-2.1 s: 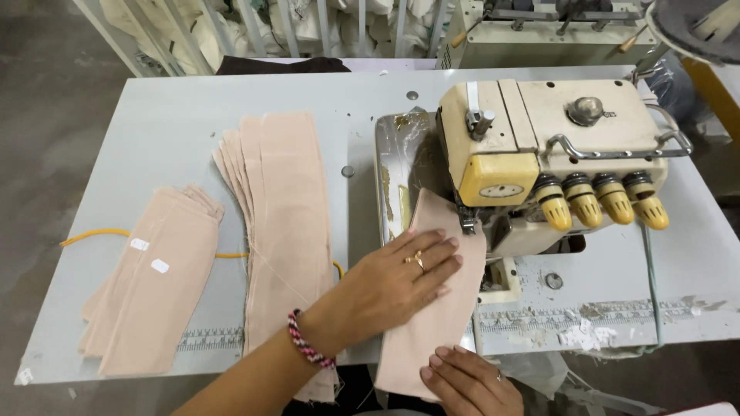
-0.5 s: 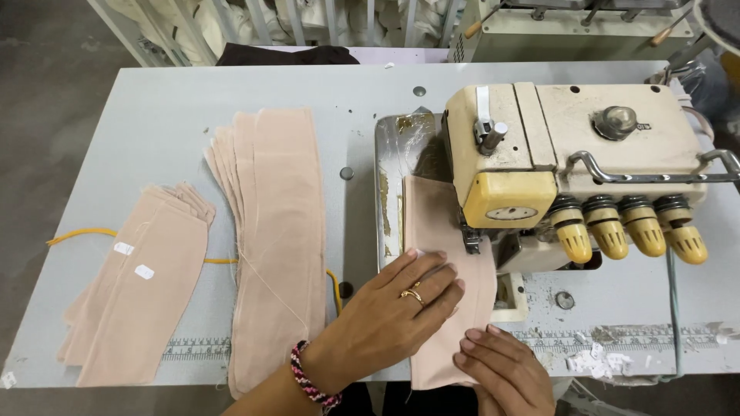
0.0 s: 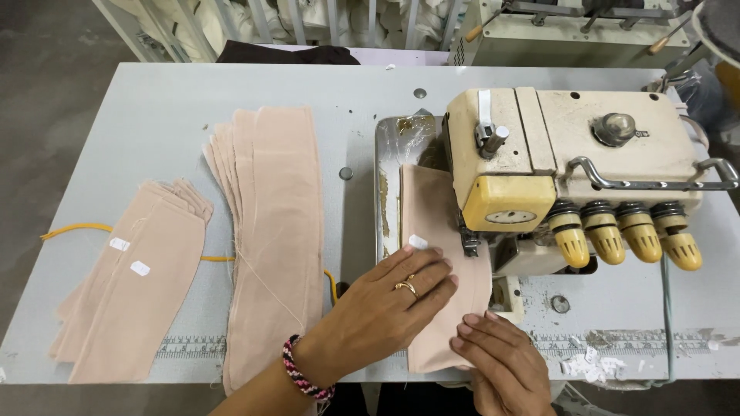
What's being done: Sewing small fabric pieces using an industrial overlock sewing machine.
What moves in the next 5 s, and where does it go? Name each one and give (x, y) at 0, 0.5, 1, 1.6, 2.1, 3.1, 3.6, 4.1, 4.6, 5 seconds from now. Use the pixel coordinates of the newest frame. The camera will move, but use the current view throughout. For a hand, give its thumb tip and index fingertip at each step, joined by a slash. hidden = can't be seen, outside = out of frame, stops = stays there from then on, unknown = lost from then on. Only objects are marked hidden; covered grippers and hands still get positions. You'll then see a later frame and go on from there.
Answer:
pale pink fabric piece: (446, 270) (442, 254) (439, 238) (435, 209) (435, 186) (422, 153) (410, 200) (326, 240) (149, 267) (139, 286)
pale pink fabric piece: (282, 243) (282, 243) (282, 243) (282, 243) (282, 243) (282, 243) (282, 243) (282, 243) (282, 243) (272, 264)
left hand: (436, 305)/(454, 279) (438, 304)/(454, 278) (441, 282)/(450, 259) (447, 314)/(453, 289) (437, 285)/(448, 261) (416, 215)/(419, 203) (400, 319)/(410, 290) (295, 240)/(283, 199) (128, 274)/(121, 251) (270, 385)/(256, 412)
right hand: (469, 356)/(455, 343) (474, 338)/(463, 323) (478, 313)/(466, 302) (478, 292)/(470, 278) (470, 288)/(469, 266) (467, 358)/(463, 349) (432, 294)/(437, 276) (374, 364)/(368, 348) (296, 394)/(288, 358) (322, 347)/(308, 321)

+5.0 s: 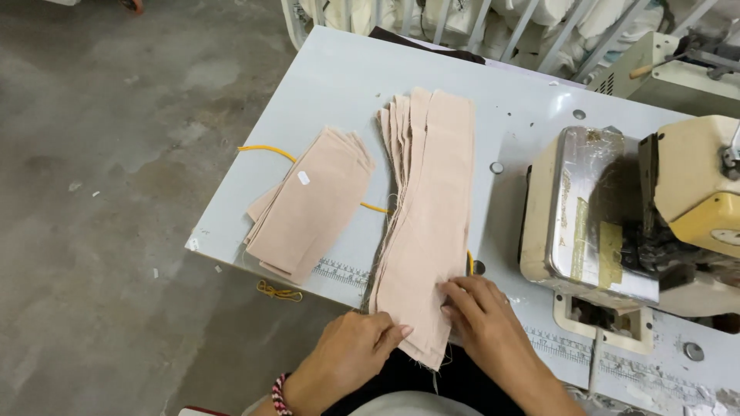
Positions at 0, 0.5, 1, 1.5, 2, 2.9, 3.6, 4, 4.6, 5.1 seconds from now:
pale pink fabric piece: (430, 225) (425, 221) (430, 272) (479, 348) (574, 377) (633, 415) (626, 412) (630, 413) (638, 393) (628, 390)
left hand: (404, 329)/(381, 349) (422, 378)/(409, 396) (410, 361)/(421, 333) outside (571, 364)/(571, 349) (627, 396)/(634, 362) (607, 379)/(611, 364) (595, 370)/(597, 351) (660, 360)/(647, 347) (625, 321)/(631, 309)
right hand: (446, 314)/(442, 286) (439, 297)/(434, 279) (473, 316)/(464, 278) (459, 264)/(465, 231) (611, 381)/(598, 316) (630, 406)/(653, 405) (623, 408)/(641, 398) (638, 413)/(654, 412) (693, 386)/(725, 381) (683, 374)/(710, 367)

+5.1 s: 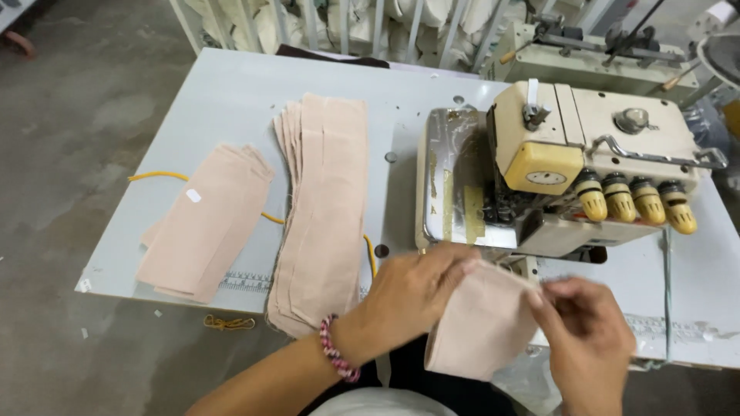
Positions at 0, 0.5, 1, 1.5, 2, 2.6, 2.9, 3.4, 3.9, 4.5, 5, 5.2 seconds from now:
pale pink fabric piece: (480, 320) (474, 289) (478, 270) (470, 252) (469, 251) (471, 243) (470, 243) (470, 239) (473, 268) (466, 266) (466, 269) (463, 264)
left hand: (466, 262)/(471, 251) (455, 220)/(454, 213) (484, 252)/(488, 222) (479, 229)/(489, 207) (476, 225)/(486, 206) (473, 216)/(483, 197) (470, 211)/(485, 189) (434, 274)/(417, 258) (433, 287)/(417, 296) (427, 287)/(420, 252) (427, 290)/(431, 268) (425, 284)/(428, 263)
right hand: (536, 301)/(554, 290) (508, 248)/(524, 238) (505, 254)/(511, 238) (508, 248)/(513, 233) (503, 255)/(508, 239) (502, 258)/(509, 239) (503, 256)/(509, 238) (491, 294)/(509, 278) (511, 330)/(532, 296) (495, 328)/(522, 297) (473, 369)/(502, 374) (469, 331)/(489, 302)

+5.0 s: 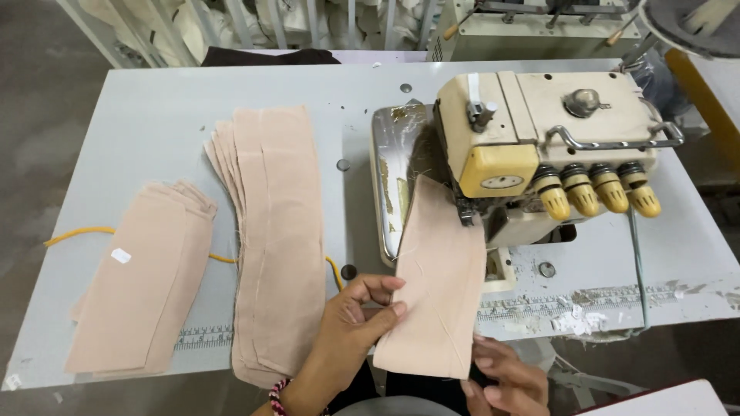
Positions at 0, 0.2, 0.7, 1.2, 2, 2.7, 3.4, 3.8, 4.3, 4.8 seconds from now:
pale pink fabric piece: (439, 281) (435, 277) (436, 273) (443, 279) (443, 278) (444, 271) (441, 257) (440, 244) (438, 233) (436, 221)
left hand: (401, 314)/(403, 288) (398, 309)/(399, 282) (397, 299)/(398, 276) (405, 310)/(404, 282) (445, 276)/(463, 247) (450, 273)/(463, 239) (452, 260)/(456, 221) (438, 267)/(449, 246) (440, 260)/(449, 241) (438, 253)/(448, 231)
right hand: (463, 383)/(492, 390) (453, 347)/(467, 316) (440, 375)/(435, 357) (450, 368)/(492, 376) (425, 363)/(423, 355) (440, 370)/(440, 359) (447, 347)/(446, 335) (457, 331)/(450, 320) (465, 310)/(455, 302) (478, 302)/(461, 285)

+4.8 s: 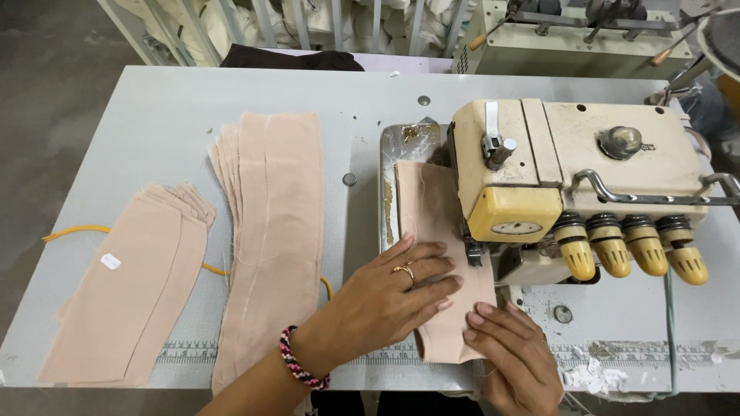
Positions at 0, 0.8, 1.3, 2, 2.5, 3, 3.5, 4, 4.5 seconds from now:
pale pink fabric piece: (445, 262) (440, 236) (436, 229) (439, 232) (436, 230) (439, 230) (432, 229) (430, 222) (427, 203)
left hand: (444, 304)/(457, 280) (444, 272)/(452, 255) (445, 358)/(448, 291) (426, 328)/(441, 316) (424, 311)/(442, 298) (413, 322)/(435, 302) (414, 318)/(433, 301) (418, 315)/(437, 293) (426, 307)/(432, 270)
right hand: (485, 355)/(468, 335) (483, 316)/(471, 304) (479, 306)/(472, 296) (482, 317)/(479, 308) (482, 308)/(482, 297) (478, 311)/(473, 304) (483, 315)/(472, 303) (484, 305)/(472, 293) (465, 299)/(473, 273)

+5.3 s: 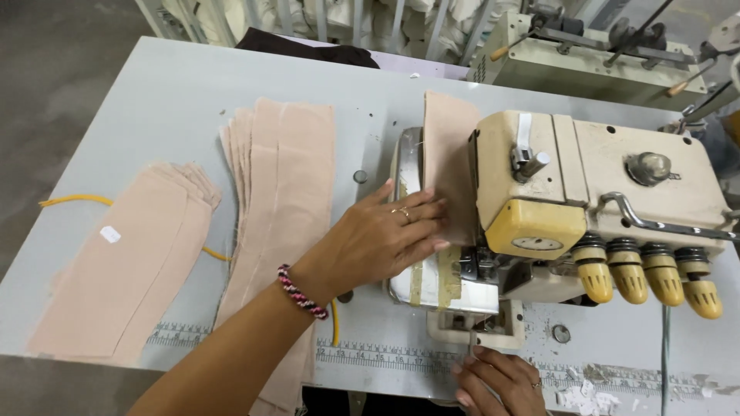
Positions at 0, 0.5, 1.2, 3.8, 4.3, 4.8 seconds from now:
pale pink fabric piece: (451, 170) (421, 218) (378, 264) (93, 298) stops
pale pink fabric piece: (286, 229) (286, 229) (286, 229) (426, 305) (439, 371) (437, 396)
left hand: (442, 245)/(440, 223) (411, 335)/(417, 281) (364, 278)/(369, 262) (280, 218)/(291, 203) (414, 392)/(436, 344) outside/(439, 385)
right hand: (453, 390)/(455, 372) (442, 359)/(453, 347) (400, 362)/(395, 362) (640, 407)/(641, 380) (446, 402)/(457, 384) (445, 415)/(455, 401)

